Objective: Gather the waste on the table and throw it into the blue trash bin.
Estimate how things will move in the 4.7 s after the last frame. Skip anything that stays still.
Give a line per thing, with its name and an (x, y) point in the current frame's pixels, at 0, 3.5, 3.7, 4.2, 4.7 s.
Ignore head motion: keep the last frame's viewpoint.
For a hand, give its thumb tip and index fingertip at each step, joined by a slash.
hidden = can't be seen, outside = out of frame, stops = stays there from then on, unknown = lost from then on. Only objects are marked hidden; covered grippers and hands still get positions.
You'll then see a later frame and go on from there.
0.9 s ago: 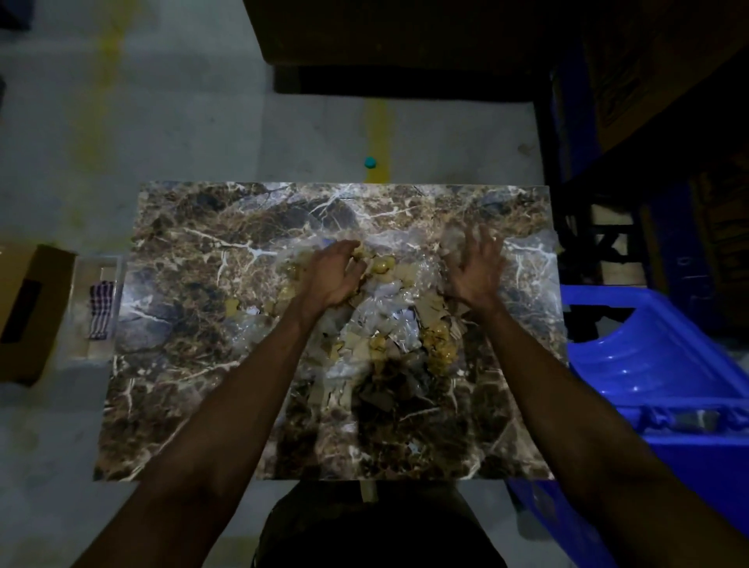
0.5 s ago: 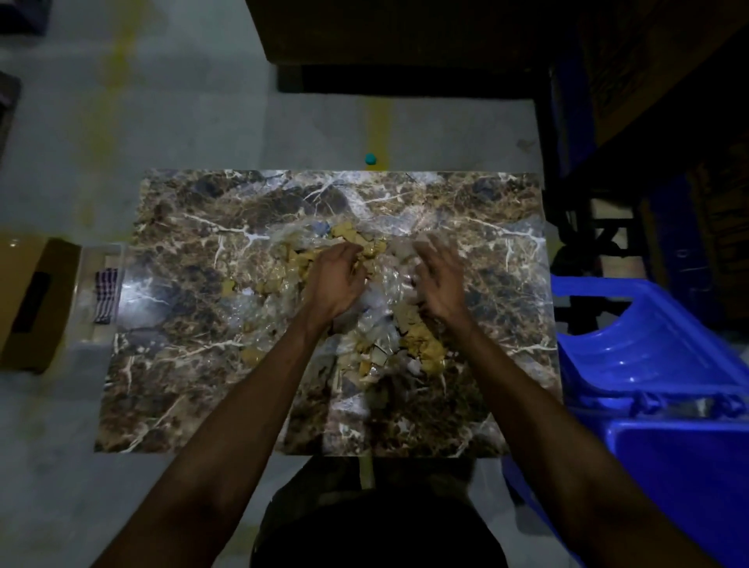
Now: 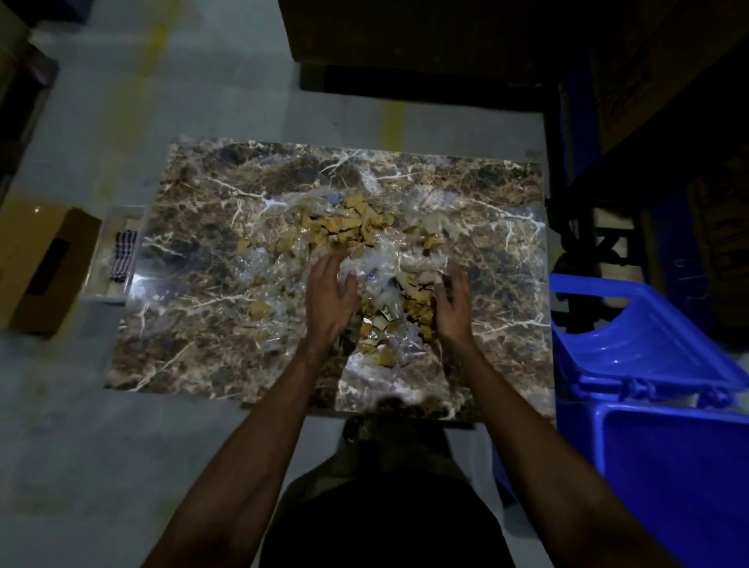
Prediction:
handful of cardboard and plastic scraps: (392, 307) (651, 456) (646, 479) (616, 480) hidden
left hand: (350, 273)/(349, 251) (738, 489)/(704, 471) (724, 499)/(722, 510) (677, 489)/(685, 501) (664, 534)/(642, 490)
right hand: (438, 278)/(449, 262) (739, 502)/(726, 484) (736, 510)/(713, 500) (706, 510)/(655, 486) (666, 541)/(668, 506)

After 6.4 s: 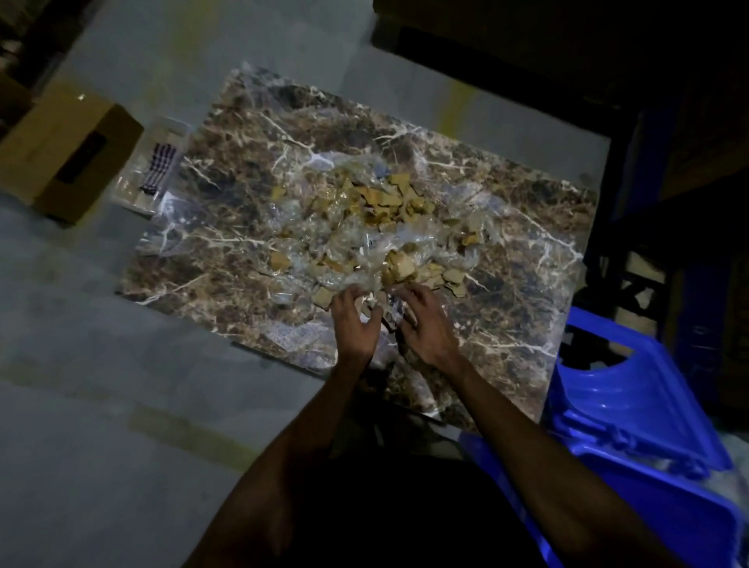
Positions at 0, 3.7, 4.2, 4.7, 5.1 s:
handful of cardboard and plastic scraps: (384, 305) hidden hidden (533, 493) (533, 493)

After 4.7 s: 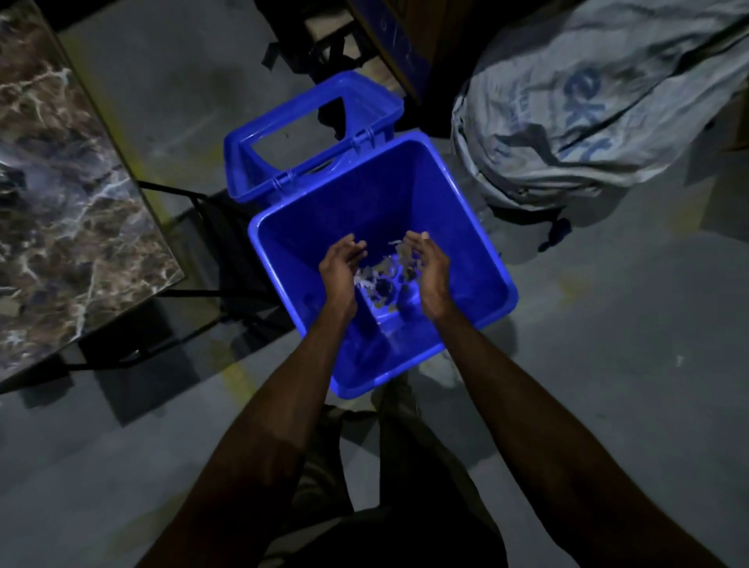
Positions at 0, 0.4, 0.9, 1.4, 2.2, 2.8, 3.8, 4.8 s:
handful of cardboard and plastic scraps: hidden hidden hidden outside outside outside (12, 256) outside
left hand: (353, 252)/(356, 243) (316, 285)/(320, 271) (91, 408)/(87, 396) outside outside outside (6, 297)/outside outside
right hand: (415, 238)/(402, 238) (365, 272)/(353, 276) (118, 382)/(105, 382) outside outside outside outside outside

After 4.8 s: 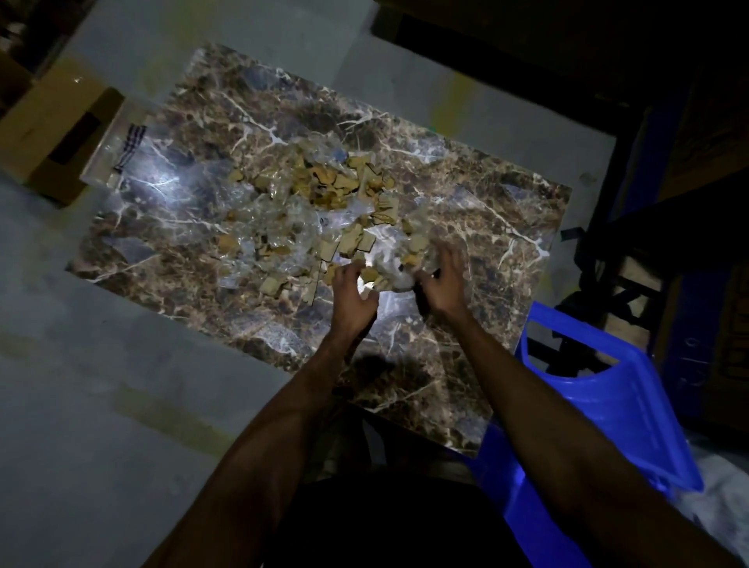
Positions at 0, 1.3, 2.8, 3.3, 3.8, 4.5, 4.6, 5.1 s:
handful of cardboard and plastic scraps: (392, 269) (393, 281) (444, 355) (518, 452) (525, 515) (493, 513) stops
left hand: (374, 292)/(366, 266) (387, 265)/(394, 254) (435, 436)/(444, 405) (556, 565)/(571, 548) outside outside outside outside
right hand: (416, 266)/(431, 242) (398, 266)/(395, 260) (439, 440)/(449, 420) outside outside outside outside outside

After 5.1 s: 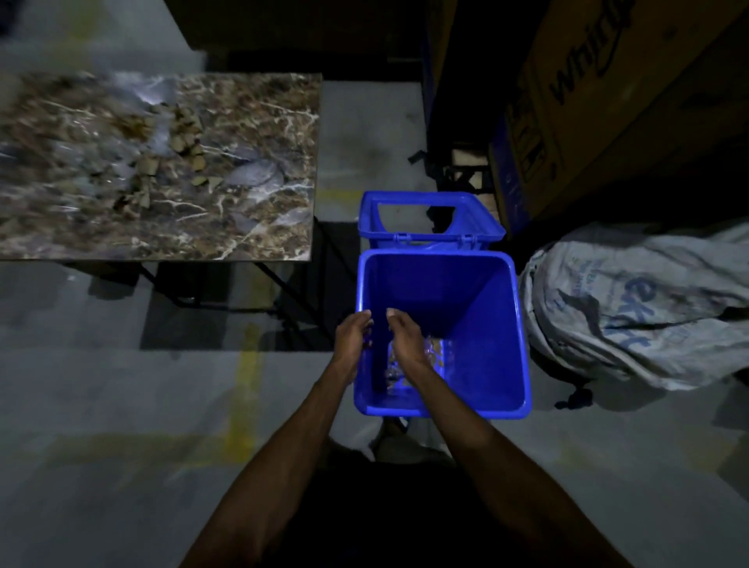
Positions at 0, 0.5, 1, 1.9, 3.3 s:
handful of cardboard and plastic scraps: hidden hidden hidden (144, 134) (159, 125)
left hand: (369, 318)/(374, 317) (242, 327)/(248, 322) (146, 323)/(150, 316) (126, 229)/(129, 224) (180, 162)/(174, 149)
right hand: (386, 317)/(381, 317) (255, 338)/(258, 328) (171, 323)/(175, 310) (167, 230)/(178, 226) (173, 113)/(178, 101)

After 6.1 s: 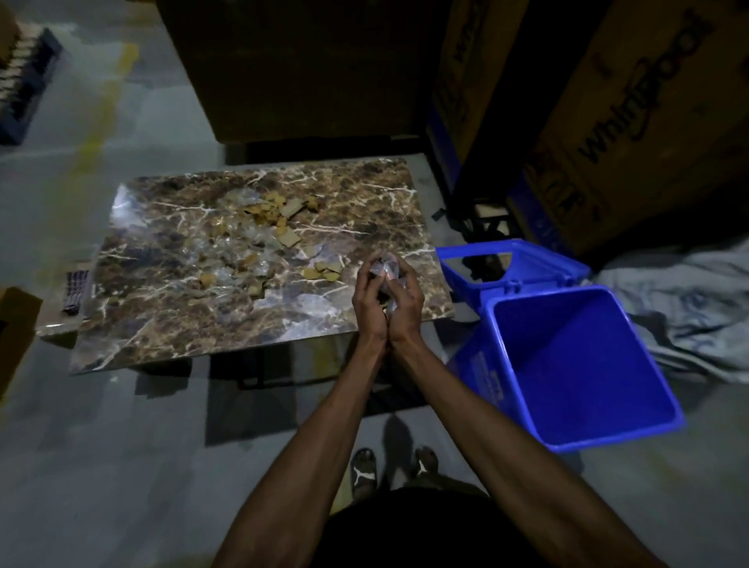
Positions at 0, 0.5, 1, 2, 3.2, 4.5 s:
handful of cardboard and plastic scraps: hidden hidden (622, 379) (572, 362) hidden hidden

